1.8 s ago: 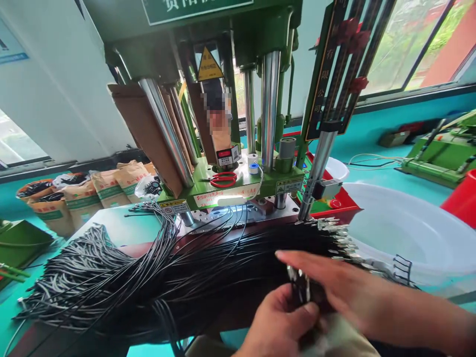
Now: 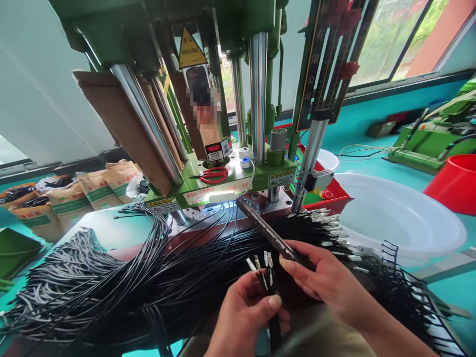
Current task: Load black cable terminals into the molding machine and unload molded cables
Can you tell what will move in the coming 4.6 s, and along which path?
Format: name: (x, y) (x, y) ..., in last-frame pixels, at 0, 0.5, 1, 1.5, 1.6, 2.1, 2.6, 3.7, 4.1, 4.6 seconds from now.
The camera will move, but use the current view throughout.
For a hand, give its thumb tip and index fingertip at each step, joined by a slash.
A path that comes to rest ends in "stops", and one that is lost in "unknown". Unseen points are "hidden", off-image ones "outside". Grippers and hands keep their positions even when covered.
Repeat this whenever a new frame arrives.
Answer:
bunch of black cables with metal terminals: (268, 285) (277, 293) (285, 288) (280, 290) (279, 290) (284, 290) (279, 287) (278, 282) stops
long metal terminal holder bar: (274, 238) (270, 242) (282, 237) (278, 240) (279, 240) (280, 239) (285, 245) (289, 253) (286, 252) (285, 250)
left hand: (286, 297)/(280, 279) (311, 313)/(293, 305) (295, 298)/(290, 288) (300, 302)/(283, 295) (301, 304)/(282, 296) (296, 298)/(286, 296) (294, 287)/(283, 290) (300, 284)/(294, 284) (303, 287)/(299, 292) (305, 281)/(301, 284)
right hand: (284, 261)/(275, 250) (272, 274)/(274, 265) (286, 259)/(282, 257) (278, 259)/(278, 260) (278, 258)/(279, 258) (282, 256)/(278, 251) (287, 260)/(278, 253) (301, 258)/(284, 256) (299, 261)/(281, 259) (299, 262)/(283, 255)

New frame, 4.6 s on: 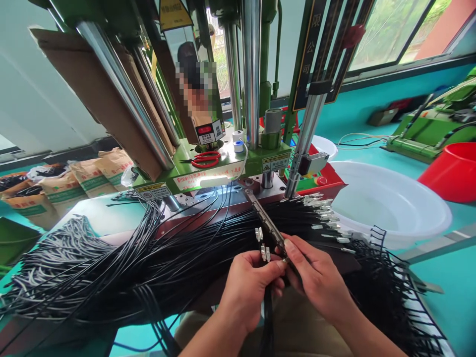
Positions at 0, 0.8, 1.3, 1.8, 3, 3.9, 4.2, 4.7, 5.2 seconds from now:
bunch of black cables with metal terminals: (266, 261) (267, 258) (265, 257) (266, 257) (263, 259) (271, 268) stops
long metal terminal holder bar: (274, 233) (280, 239) (279, 238) (285, 241) (290, 245) (286, 249) (286, 249) (294, 250) (289, 253)
left hand: (291, 262)/(287, 265) (295, 258)/(284, 263) (290, 256)/(281, 257) (278, 252)/(272, 255) (268, 242)/(264, 241) (272, 253)/(270, 251) (273, 248)/(271, 248) (256, 247)/(252, 245) (268, 246)/(262, 258)
right hand: (286, 244)/(272, 238) (291, 245)/(275, 240) (291, 247)/(276, 238) (297, 247)/(283, 234) (301, 250)/(287, 235) (299, 254)/(284, 241) (298, 255)/(284, 241) (308, 257)/(292, 243) (304, 259)/(288, 249)

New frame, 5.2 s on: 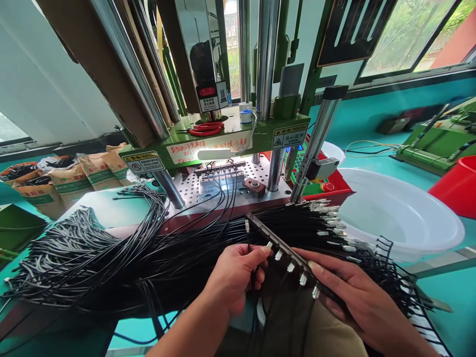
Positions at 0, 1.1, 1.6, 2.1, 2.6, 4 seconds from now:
bunch of black cables with metal terminals: (277, 273) (282, 277) (281, 278) (280, 277) (266, 224) hidden
long metal terminal holder bar: (293, 257) (298, 258) (297, 258) (290, 257) (269, 203) hidden
bunch of black cables with molded ends: (225, 201) (225, 201) (225, 201) (225, 201) (225, 201) (212, 215)
left hand: (272, 248)/(266, 260) (261, 246)/(267, 256) (260, 249)/(261, 267) (260, 239)/(258, 255) (229, 187)/(216, 192) (236, 199)/(235, 199)
right hand: (308, 264)/(292, 252) (314, 264)/(298, 248) (311, 266)/(294, 250) (303, 266)/(286, 253) (278, 205)/(281, 211) (203, 163)/(201, 169)

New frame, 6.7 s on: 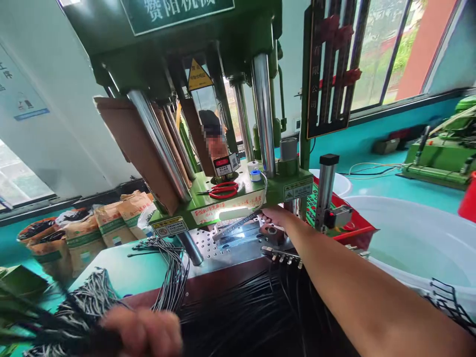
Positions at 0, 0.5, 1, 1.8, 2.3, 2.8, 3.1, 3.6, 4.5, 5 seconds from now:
bunch of black cables with metal terminals: (289, 276) (289, 276) (292, 278) (254, 260) (252, 258) (250, 257) (250, 265) (251, 259) (256, 263) (249, 265)
long metal terminal holder bar: (286, 255) (286, 255) (296, 256) (239, 227) hidden hidden hidden hidden hidden hidden
long metal terminal holder bar: (239, 223) (231, 254) stops
right hand: (252, 208)/(253, 210) (247, 233)/(250, 235) (287, 242)/(284, 245) (259, 219)/(258, 215) unknown

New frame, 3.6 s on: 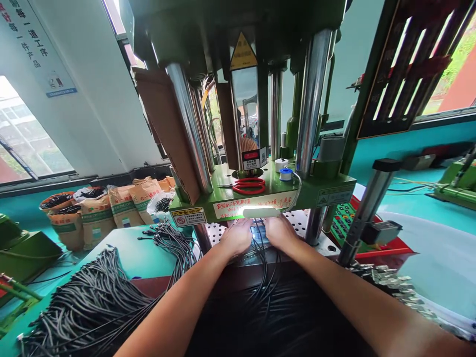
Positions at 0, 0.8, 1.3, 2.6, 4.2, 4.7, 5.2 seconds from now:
bunch of black cables with metal terminals: (263, 260) (268, 265) (261, 266) (267, 264) (267, 264) (267, 271) (237, 278)
left hand: (248, 231)/(253, 219) (265, 228)/(263, 220) (250, 232)/(249, 222) (197, 281)/(222, 287) unknown

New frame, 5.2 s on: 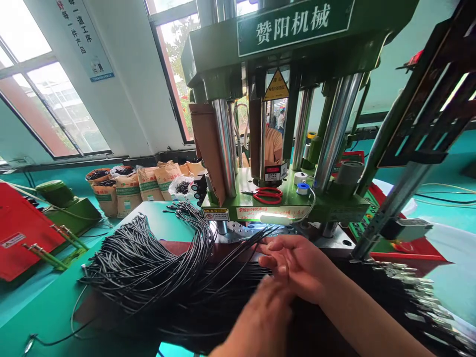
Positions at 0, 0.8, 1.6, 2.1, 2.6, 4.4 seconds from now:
bunch of black cables with metal terminals: (249, 245) (241, 231) stops
bunch of black cables with metal terminals: hidden hidden hidden hidden (250, 268) (359, 336)
left hand: (299, 329)/(310, 302) (237, 263)/(238, 264) (235, 268)/(235, 266) (234, 259)/(234, 258) (234, 278)/(235, 267) outside
right hand: (268, 251)/(260, 241) (264, 262)/(262, 254) (262, 264)/(274, 270) (260, 264)/(265, 268) (262, 282)/(264, 273) unknown

